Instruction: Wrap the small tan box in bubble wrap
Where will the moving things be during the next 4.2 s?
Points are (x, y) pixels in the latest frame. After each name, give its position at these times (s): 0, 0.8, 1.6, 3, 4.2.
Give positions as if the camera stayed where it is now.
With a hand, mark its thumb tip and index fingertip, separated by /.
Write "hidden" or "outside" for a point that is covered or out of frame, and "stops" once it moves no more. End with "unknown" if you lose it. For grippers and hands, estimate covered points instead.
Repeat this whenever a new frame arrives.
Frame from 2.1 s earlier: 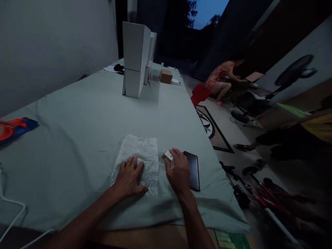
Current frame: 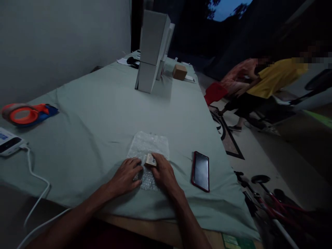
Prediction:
bubble wrap sheet: (148, 158) (150, 153) (152, 149) (147, 151) (154, 150)
left hand: (138, 180)/(143, 171) (141, 181)/(146, 172) (150, 157)/(149, 159) (134, 158)/(133, 147) (147, 159)/(148, 159)
right hand: (154, 167)/(151, 153) (163, 171)/(160, 173) (163, 159)/(162, 162) (152, 168)/(146, 162) (152, 174)/(149, 165)

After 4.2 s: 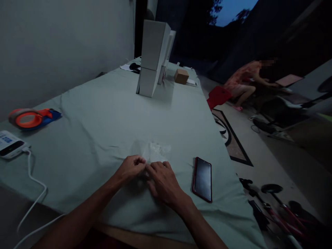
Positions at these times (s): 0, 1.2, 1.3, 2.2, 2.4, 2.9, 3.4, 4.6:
bubble wrap sheet: (151, 156) (152, 159) (152, 159) (151, 161) (151, 161) (152, 167) (147, 174) (154, 165)
left hand: (144, 165)/(146, 165) (145, 174)/(152, 172) (146, 174)/(154, 168) (147, 171)/(152, 162) (147, 171)/(154, 162) (146, 172)/(148, 158) (145, 172)/(148, 166) (152, 166)/(151, 149)
right hand: (149, 180)/(146, 171) (155, 165)/(158, 158) (155, 166)/(157, 159) (160, 166)/(164, 159) (156, 158)/(158, 154) (155, 166)/(153, 164) (154, 180)/(150, 168) (156, 165)/(155, 160)

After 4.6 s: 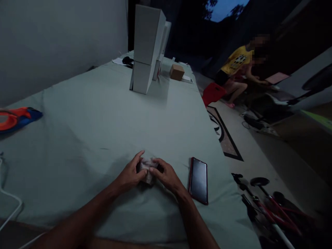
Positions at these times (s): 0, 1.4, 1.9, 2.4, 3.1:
right hand: (150, 169)/(149, 162) (151, 171)/(150, 163) (147, 171)/(145, 170) (147, 179)/(147, 171) (145, 178)/(144, 170)

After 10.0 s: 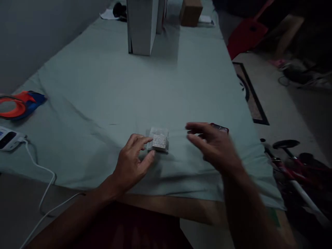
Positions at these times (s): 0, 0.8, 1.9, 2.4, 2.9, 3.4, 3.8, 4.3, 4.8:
small tan box: (159, 142) (161, 137) (169, 145) (167, 142) (167, 142) (167, 142) (167, 142) (167, 142) (162, 147)
bubble wrap sheet: (159, 139) (160, 134) (169, 136) (170, 138) (166, 136) (164, 136) (165, 131) (157, 143) (157, 143)
left hand: (151, 153)/(152, 141) (156, 145)/(159, 133) (161, 137)/(162, 128) (164, 127)/(163, 123) (146, 115)/(146, 116) (162, 126)/(166, 119) (161, 127)/(159, 120) (152, 155)/(157, 144) (154, 167)/(158, 140)
right hand: (181, 134)/(180, 128) (165, 124)/(163, 126) (175, 129)/(174, 122) (180, 126)/(179, 134) (191, 127)/(188, 125) (177, 124)/(171, 119) (180, 125)/(174, 122) (179, 154)/(176, 155) (165, 153)/(163, 140)

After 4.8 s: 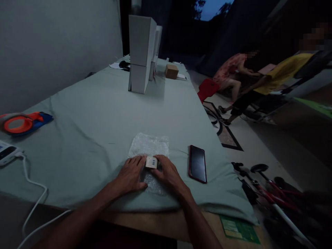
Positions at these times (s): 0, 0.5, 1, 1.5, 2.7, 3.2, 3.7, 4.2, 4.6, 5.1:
small tan box: (151, 163) (176, 153) (174, 160) (174, 160) (174, 154) (150, 158) (147, 162) stops
left hand: (144, 183)/(148, 157) (141, 188)/(147, 164) (143, 189)/(146, 166) (142, 187)/(146, 167) (152, 194)/(156, 170) (143, 178)/(145, 162) (138, 182)/(141, 160) (135, 185)/(139, 162) (123, 189)/(136, 172) (138, 178)/(141, 164)
right hand: (154, 169)/(152, 157) (172, 157)/(177, 150) (152, 174)/(148, 166) (158, 170)/(161, 181) (172, 156)/(175, 147) (152, 162)/(154, 151) (148, 168)/(147, 156) (148, 169)/(148, 156) (155, 194)/(155, 169) (159, 171)/(157, 177)

